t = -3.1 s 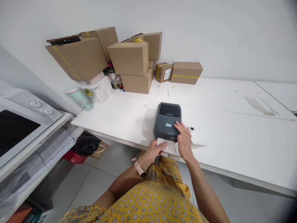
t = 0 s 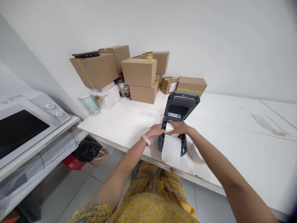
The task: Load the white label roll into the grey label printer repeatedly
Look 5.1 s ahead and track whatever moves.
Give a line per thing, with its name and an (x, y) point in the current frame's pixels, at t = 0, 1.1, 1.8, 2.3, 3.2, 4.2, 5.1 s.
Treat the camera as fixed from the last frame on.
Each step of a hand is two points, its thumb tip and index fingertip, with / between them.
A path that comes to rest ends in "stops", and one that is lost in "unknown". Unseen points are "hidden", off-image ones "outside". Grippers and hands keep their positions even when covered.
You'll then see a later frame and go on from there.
wide white label roll: (170, 128) (196, 126) (194, 126) stops
small white paper roll: (194, 151) (194, 151) (197, 146) (170, 132) stops
right hand: (168, 133)/(166, 121) (190, 127)/(196, 120) (197, 146)/(193, 143) (173, 130)/(172, 129) (171, 143)/(167, 138) (170, 149)/(167, 142) (203, 104)/(193, 100)

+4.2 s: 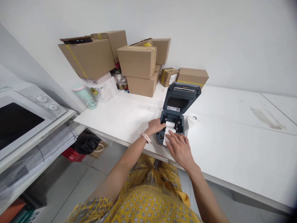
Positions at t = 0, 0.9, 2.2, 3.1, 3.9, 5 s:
grey label printer: (174, 119) (174, 122) (173, 126) (174, 127) (173, 125) (175, 120)
left hand: (164, 124)/(161, 123) (175, 105)/(167, 94) (174, 150)/(172, 135) (174, 145)/(173, 150) (171, 145)/(172, 153) (167, 125)/(162, 116)
right hand: (168, 143)/(165, 135) (205, 96)/(194, 92) (177, 132)/(173, 122) (182, 140)/(175, 130) (176, 138)/(174, 131) (186, 99)/(202, 83)

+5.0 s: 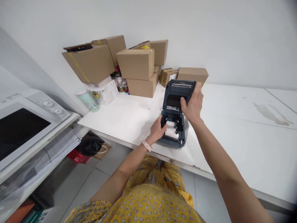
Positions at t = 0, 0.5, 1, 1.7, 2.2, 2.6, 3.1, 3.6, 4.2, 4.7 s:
wide white label roll: (193, 118) (193, 118) (193, 118) (193, 118) (196, 115) (199, 113) (169, 121) stops
small white paper roll: (170, 125) (171, 125) (175, 121) (203, 139) stops
right hand: (183, 97)/(198, 81) (170, 122)/(169, 121) (172, 126)/(171, 121) (199, 139)/(205, 134) unknown

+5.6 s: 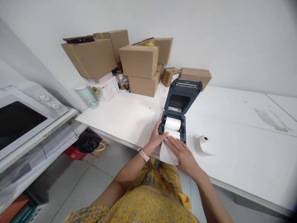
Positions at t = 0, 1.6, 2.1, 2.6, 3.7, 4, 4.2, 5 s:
grey label printer: (175, 118) (174, 129) (175, 123) (174, 123) (174, 126) (174, 125) (174, 124) (174, 128)
left hand: (168, 132)/(162, 121) (183, 120)/(183, 104) (187, 131)/(193, 122) (185, 126)/(189, 115) (170, 148)/(170, 153) (170, 150)/(166, 156) (169, 150)/(164, 157) (161, 138)/(158, 128)
right hand: (169, 159)/(164, 140) (172, 123)/(169, 123) unknown

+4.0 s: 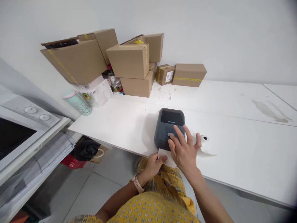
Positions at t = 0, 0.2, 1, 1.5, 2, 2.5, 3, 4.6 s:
grey label printer: (169, 129) (169, 127) (171, 131) (171, 130) (172, 120) stops
wide white label roll: hidden hidden hidden (170, 127) (170, 127) (168, 125) (184, 122) (189, 129)
left hand: (168, 156)/(164, 162) (167, 156)/(163, 163) (157, 144)/(154, 133) (154, 121)/(152, 112) (161, 128)/(159, 121) (159, 128)/(159, 124) stops
right hand: (171, 140)/(169, 136) (168, 137)/(168, 138) (186, 150)/(188, 138) (188, 124)/(197, 105) (184, 91)/(194, 73) (165, 130)/(164, 118) (182, 128)/(178, 109) unknown

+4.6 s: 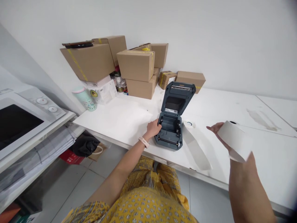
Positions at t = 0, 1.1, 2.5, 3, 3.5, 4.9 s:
left hand: (159, 125)/(161, 121) (161, 126)/(161, 120) (161, 126)/(162, 121) (162, 126)/(161, 121) (162, 126)/(161, 121) (168, 141)/(159, 125)

